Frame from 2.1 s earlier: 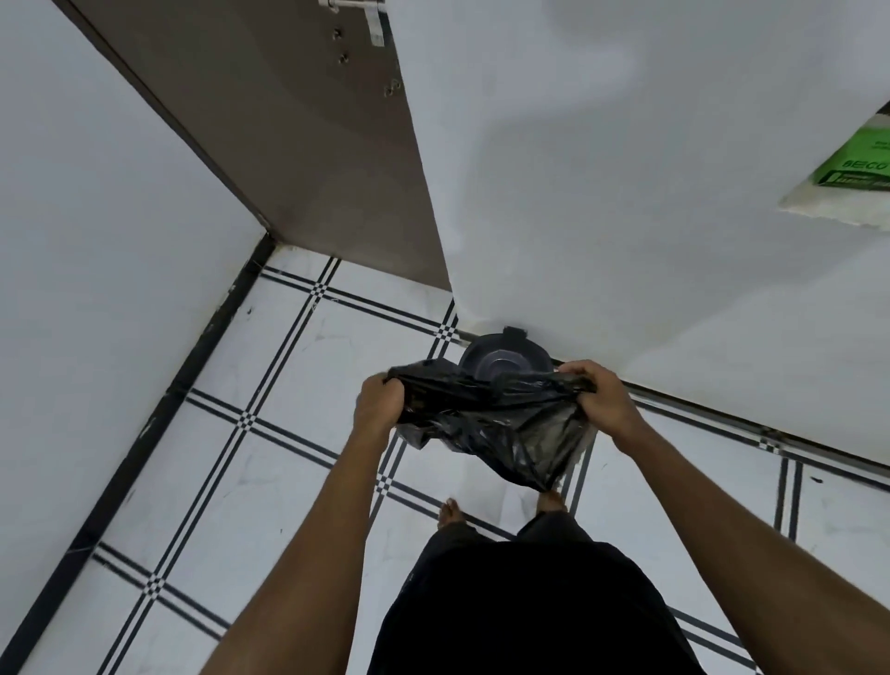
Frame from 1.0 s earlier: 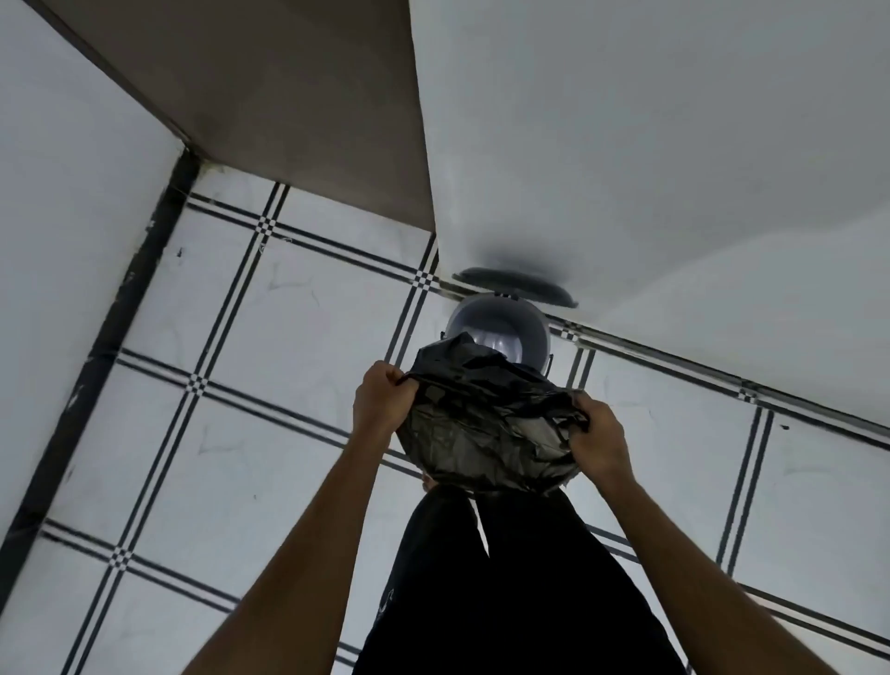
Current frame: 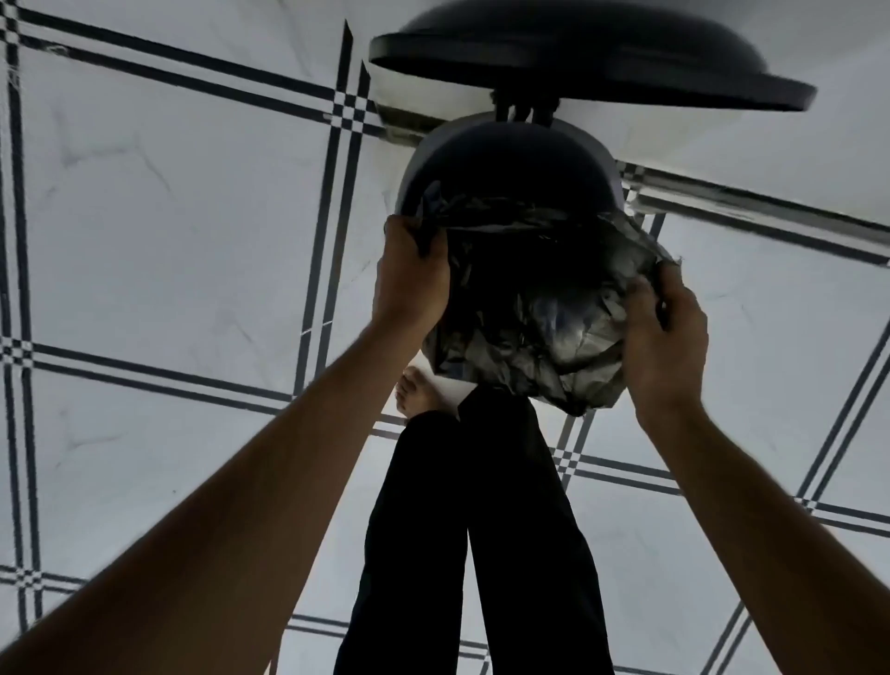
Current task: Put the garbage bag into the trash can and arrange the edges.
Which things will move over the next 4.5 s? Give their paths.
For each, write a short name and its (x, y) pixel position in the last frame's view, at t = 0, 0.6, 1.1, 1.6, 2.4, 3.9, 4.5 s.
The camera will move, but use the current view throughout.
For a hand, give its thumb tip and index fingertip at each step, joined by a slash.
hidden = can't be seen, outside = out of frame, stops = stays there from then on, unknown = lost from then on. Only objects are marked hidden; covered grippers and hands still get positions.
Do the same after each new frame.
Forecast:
black garbage bag: (535, 299) (524, 254) (530, 205) (512, 201) (527, 221) (527, 231) (517, 227)
left hand: (435, 227)/(428, 231) (393, 198)/(416, 204) (416, 129)/(426, 123) (385, 201)/(389, 209) (400, 261)/(414, 224) (423, 280)/(416, 227) (411, 290)/(413, 256)
right hand: (636, 281)/(626, 278) (661, 227)/(653, 187) (640, 195)/(649, 127) (631, 229)/(613, 232) (679, 228)/(676, 214) (630, 279)/(613, 286) (607, 307)/(606, 309)

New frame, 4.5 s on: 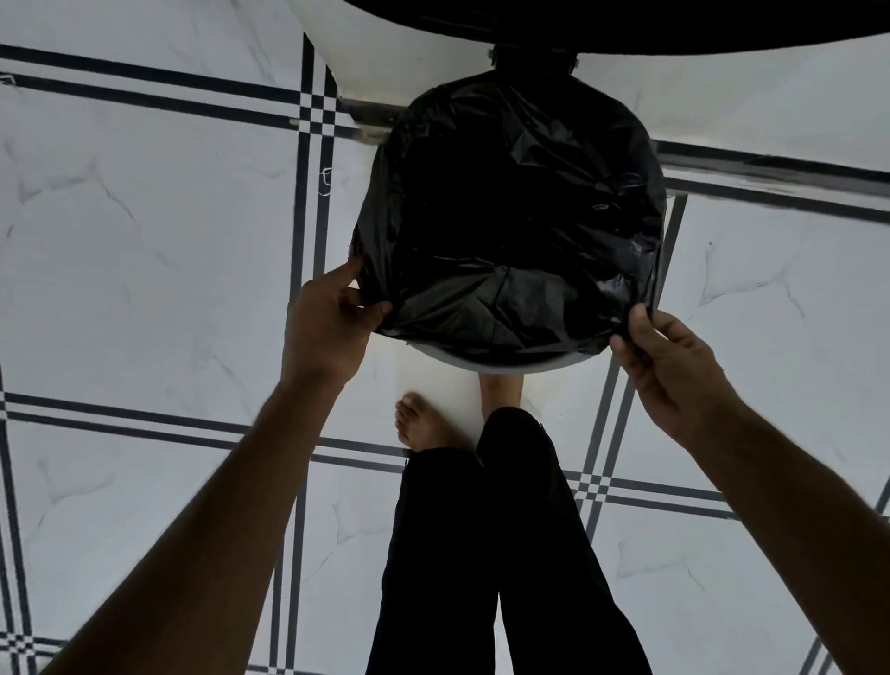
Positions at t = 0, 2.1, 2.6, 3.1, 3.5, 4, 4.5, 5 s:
black garbage bag: (510, 218) (502, 244) (509, 212) (514, 213) (475, 225) (494, 216) (471, 224) (468, 228)
left hand: (386, 307)/(385, 265) (409, 318)/(422, 322) (333, 285)/(383, 300) (372, 288)/(395, 280) (372, 327)/(391, 319) (368, 328)/(389, 323) (381, 352)/(399, 339) (384, 340)/(396, 345)

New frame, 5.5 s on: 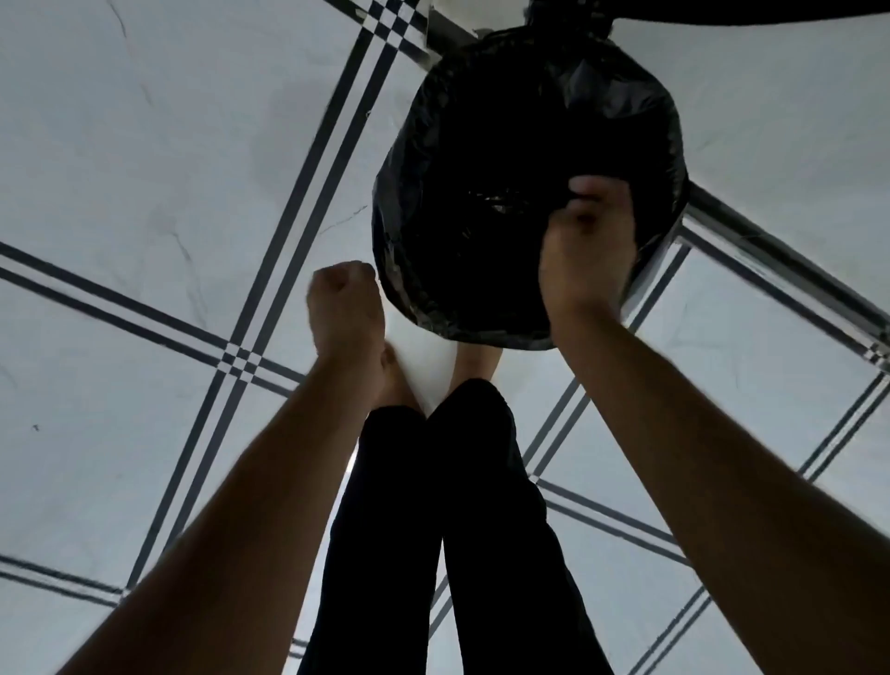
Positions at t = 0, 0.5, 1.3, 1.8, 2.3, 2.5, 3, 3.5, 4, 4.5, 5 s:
black garbage bag: (526, 188) (530, 208) (535, 200) (540, 197) (562, 197) (571, 195) (576, 198) (568, 206) (570, 208) (570, 206) (563, 208)
left hand: (372, 274)/(384, 272) (418, 263)/(438, 277) (352, 286)/(422, 294) (368, 269)/(433, 281) (373, 247)/(434, 267) (393, 234)/(444, 258) (437, 167)/(443, 189) (432, 200)/(443, 204) (396, 181)/(429, 207) (415, 165)/(443, 199) (398, 174)/(408, 194)
right hand: (573, 221)/(568, 187) (644, 316)/(619, 324) (651, 310)/(606, 313) (659, 303)/(599, 301) (662, 310)/(606, 299) (651, 323)/(617, 304) (671, 288)/(651, 295) (682, 308)/(668, 286) (683, 285)/(671, 276) (692, 278)/(682, 280) (735, 273)/(731, 270)

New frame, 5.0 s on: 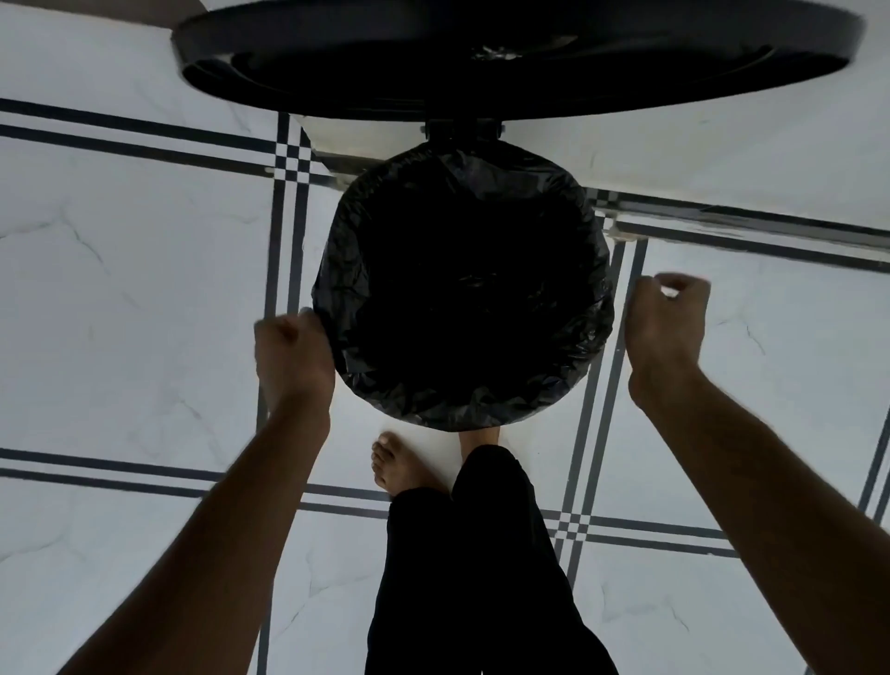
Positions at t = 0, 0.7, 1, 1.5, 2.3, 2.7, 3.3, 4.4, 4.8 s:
black garbage bag: (463, 284) (466, 289) (460, 283) (488, 259) (486, 256) (460, 280) (460, 280) (459, 284) (462, 287)
left hand: (302, 317)/(318, 329) (346, 177)/(365, 222) (290, 212)/(327, 235) (316, 248)/(345, 270) (315, 343)/(364, 355) (304, 368)/(373, 374) (305, 394)/(384, 374) (283, 343)/(342, 325) (265, 313)/(349, 308)
right hand: (646, 288)/(645, 282) (563, 138)/(566, 197) (592, 177)/(580, 180) (442, 307)/(456, 282) (423, 340)/(428, 309) (515, 357)/(503, 323) (588, 354)/(555, 354) (646, 330)/(584, 331) (635, 322)/(595, 336)

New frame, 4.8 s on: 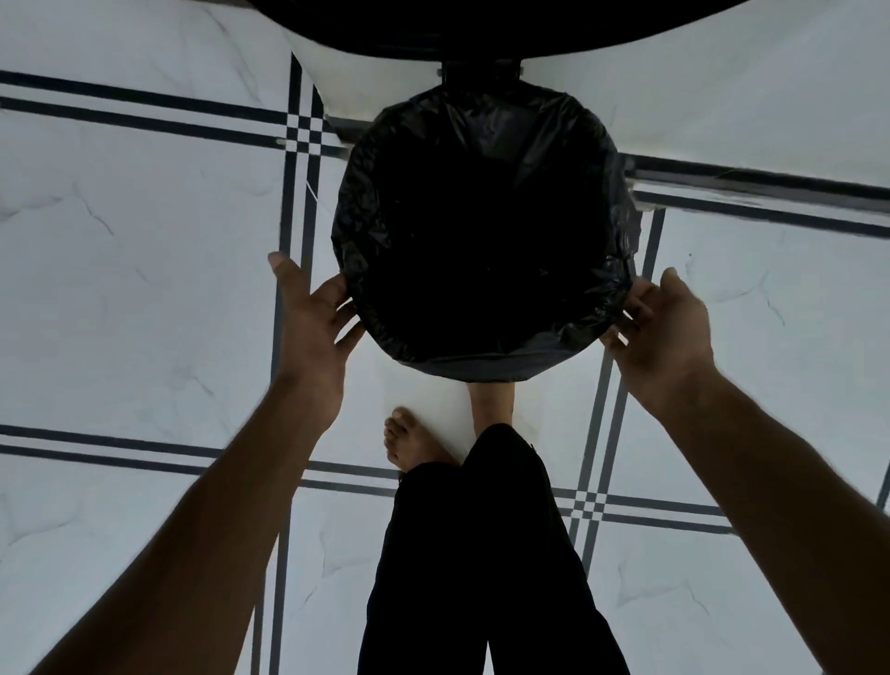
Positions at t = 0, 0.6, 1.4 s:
black garbage bag: (484, 230) (507, 251) hidden
round black trash can lid: (494, 25) (520, 61) (493, 228)
left hand: (282, 261)/(365, 265) outside (381, 316)/(358, 266)
right hand: (659, 272)/(619, 286) outside (583, 344)/(577, 294)

